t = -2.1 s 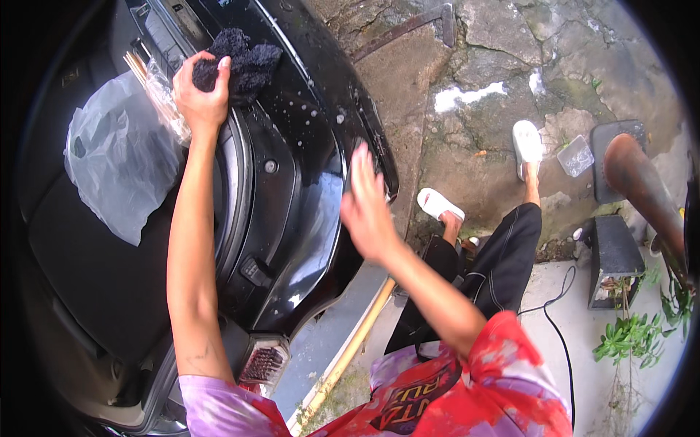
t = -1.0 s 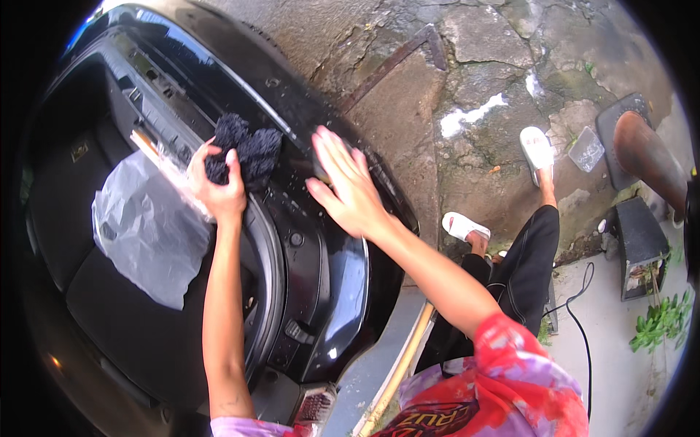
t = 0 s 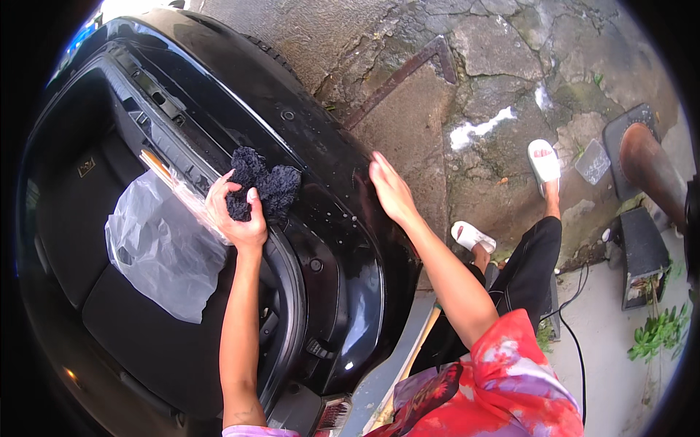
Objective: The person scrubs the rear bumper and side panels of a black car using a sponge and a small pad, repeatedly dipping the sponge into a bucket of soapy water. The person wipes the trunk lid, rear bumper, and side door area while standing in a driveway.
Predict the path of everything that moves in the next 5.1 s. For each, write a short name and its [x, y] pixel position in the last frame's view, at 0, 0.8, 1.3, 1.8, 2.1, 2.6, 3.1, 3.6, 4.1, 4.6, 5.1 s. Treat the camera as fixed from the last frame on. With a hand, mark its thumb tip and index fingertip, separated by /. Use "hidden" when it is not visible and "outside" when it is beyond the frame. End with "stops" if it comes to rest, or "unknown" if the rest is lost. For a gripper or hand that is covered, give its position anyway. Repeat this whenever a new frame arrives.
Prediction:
black fluffy wash sponge: [262, 187] [262, 186] [278, 167] [366, 297] [375, 372] outside outside outside stops
small dark rectangular pad: hidden [370, 243] [390, 304] [388, 321] [386, 330] [384, 345] [388, 340] [391, 336] [395, 332] [373, 356] hidden
left hand: [252, 188]/[237, 183] [257, 185]/[236, 181] [292, 176]/[264, 159] [365, 312]/[353, 281] [356, 380]/[356, 363] outside outside outside outside outside outside
right hand: [373, 162]/[376, 151] [366, 265]/[373, 220] [385, 325]/[393, 281] [375, 324]/[381, 289] [379, 312]/[388, 272] [378, 361]/[386, 322] [382, 296]/[395, 246] [399, 256]/[410, 216] [388, 352]/[404, 306] [369, 382]/[373, 332] [396, 287]/[406, 241]

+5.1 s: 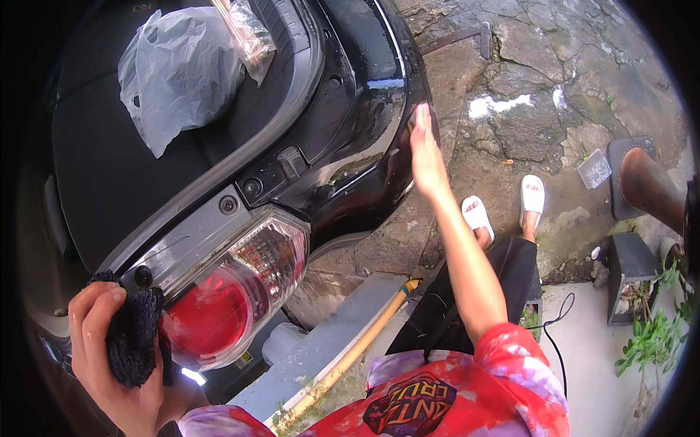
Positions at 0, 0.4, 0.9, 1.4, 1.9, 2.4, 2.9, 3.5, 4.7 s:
black fluffy wash sponge: [133, 330] [137, 343] [139, 344] [146, 359] [129, 356] [132, 280] [143, 278] [138, 263] [141, 256]
small dark rectangular pad: hidden hidden hidden [407, 139] [444, 117] [355, 177] [325, 204] [354, 188] [360, 127]
left hand: [139, 349]/[113, 297] [136, 355]/[112, 306] [144, 357]/[112, 303] [154, 375]/[119, 330] [155, 358]/[116, 311] [138, 307]/[126, 227] [157, 311]/[129, 234] [157, 273]/[148, 224] [151, 280]/[160, 220]
right hand: [411, 122]/[424, 103] [376, 177]/[404, 136] [383, 148]/[407, 118] [406, 140]/[407, 125] [445, 111]/[447, 98] [377, 209]/[350, 174] [343, 260]/[309, 210] [372, 227]/[342, 191] [368, 157]/[355, 132]

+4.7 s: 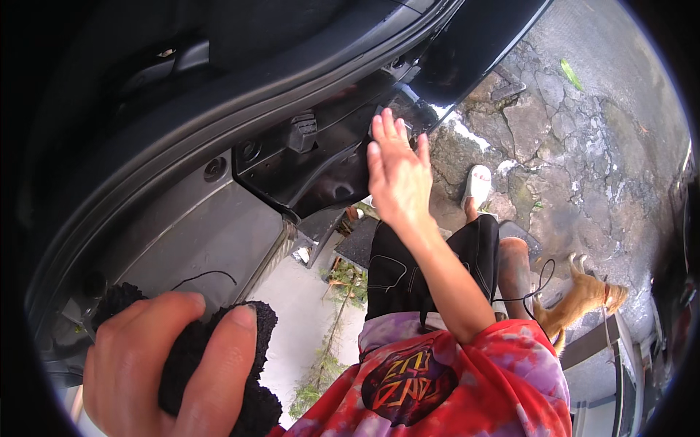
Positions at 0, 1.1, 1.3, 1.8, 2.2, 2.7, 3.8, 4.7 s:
black fluffy wash sponge: [208, 361] [229, 355] [224, 355] [224, 353] [220, 354] [222, 360] [227, 346] [240, 349]
small dark rectangular pad: [384, 127] [389, 119] [372, 143] [299, 196] [346, 168] [328, 193] hidden [408, 110]
left hand: [245, 385]/[237, 318] [219, 373]/[251, 313] [232, 375]/[248, 319] [225, 359]/[244, 307] [225, 362]/[242, 308] [227, 358]/[249, 311] [291, 387]/[246, 308] [237, 359]/[256, 306]
right hand: [368, 160]/[375, 124] [367, 157]/[376, 128] [366, 168]/[373, 135] [294, 254]/[287, 204] [342, 209]/[341, 164] [318, 246]/[310, 197] [374, 140]/[381, 108] [399, 130]/[409, 103]

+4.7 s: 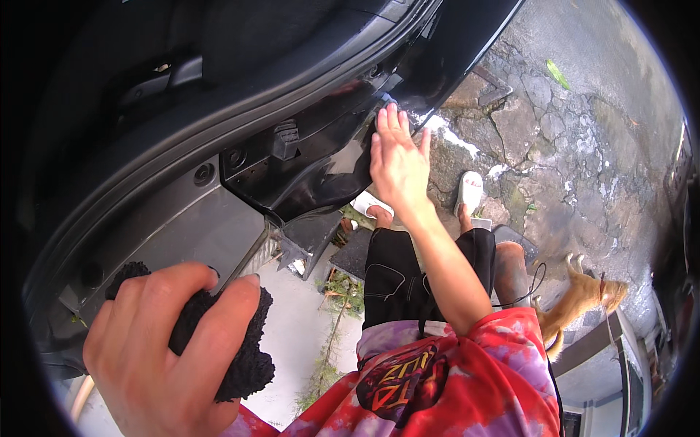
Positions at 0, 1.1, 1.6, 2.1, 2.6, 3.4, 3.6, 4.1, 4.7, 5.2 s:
black fluffy wash sponge: [219, 336] [223, 337] [217, 359] [225, 343] [234, 346] [227, 345] [229, 330] [230, 312] [255, 172] [435, 73]
small dark rectangular pad: [385, 119] [424, 163] [278, 214] [306, 191] [310, 199] [317, 212] [318, 215] [387, 190] [436, 174] [575, 275]
left hand: [219, 350]/[231, 293] [221, 341]/[224, 291] [211, 363]/[215, 313] [215, 344]/[230, 294] [240, 335]/[252, 295] [221, 360]/[229, 300] [217, 353]/[229, 284] [216, 335]/[218, 276] [325, 167]/[330, 157] [435, 73]/[440, 60]
right hand: [377, 138]/[385, 112] [425, 169]/[423, 144] [295, 256]/[269, 215] [314, 235]/[294, 193] [384, 189]/[375, 147] [358, 164]/[357, 128] [317, 238]/[312, 197] [342, 237]/[326, 180] [437, 165]/[436, 139] [575, 270]/[579, 263]

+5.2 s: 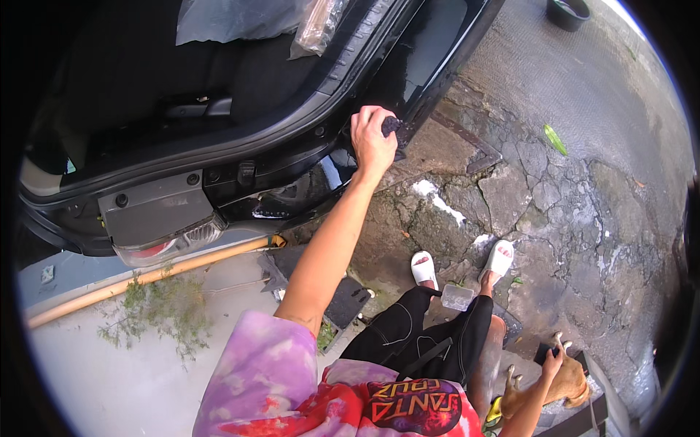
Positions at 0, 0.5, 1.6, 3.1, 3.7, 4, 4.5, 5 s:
black fluffy wash sponge: [388, 129] [350, 146] outside hidden hidden hidden hidden hidden
small dark rectangular pad: [547, 355] [575, 315] [670, 123] hidden hidden hidden hidden hidden
left hand: [390, 130]/[391, 118] [349, 146]/[347, 135] outside unknown
right hand: [547, 349]/[554, 343] [576, 316]/[583, 295] [673, 126]/[668, 120] unknown

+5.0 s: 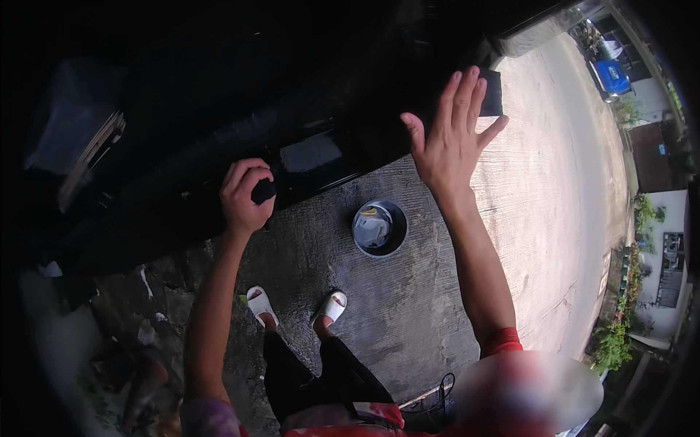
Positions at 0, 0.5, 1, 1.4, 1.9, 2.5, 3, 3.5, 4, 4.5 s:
black fluffy wash sponge: [262, 191] [267, 191] [266, 188] [386, 117] [348, 166] [415, 180] [287, 231] [280, 234] [286, 231] [277, 233]
small dark rectangular pad: [481, 93] [417, 141] [418, 153] [395, 323] [403, 335] [420, 305] [428, 126] [412, 128] [366, 143] [420, 125]
left hand: [267, 183]/[267, 175] [271, 184]/[270, 177] [271, 182]/[269, 174] [389, 113]/[391, 111] [343, 158]/[352, 153] [400, 184]/[401, 126] [312, 211]/[333, 166] [315, 218]/[328, 177] [322, 212]/[334, 173] [304, 217]/[324, 177]
right hand: [398, 122]/[451, 81] [368, 191]/[385, 140] [426, 187]/[401, 162] [407, 333]/[401, 316] [405, 331]/[415, 321] [422, 302]/[422, 293] [417, 152]/[398, 130] [402, 157]/[392, 127] [359, 171]/[353, 143] [414, 155]/[399, 127]

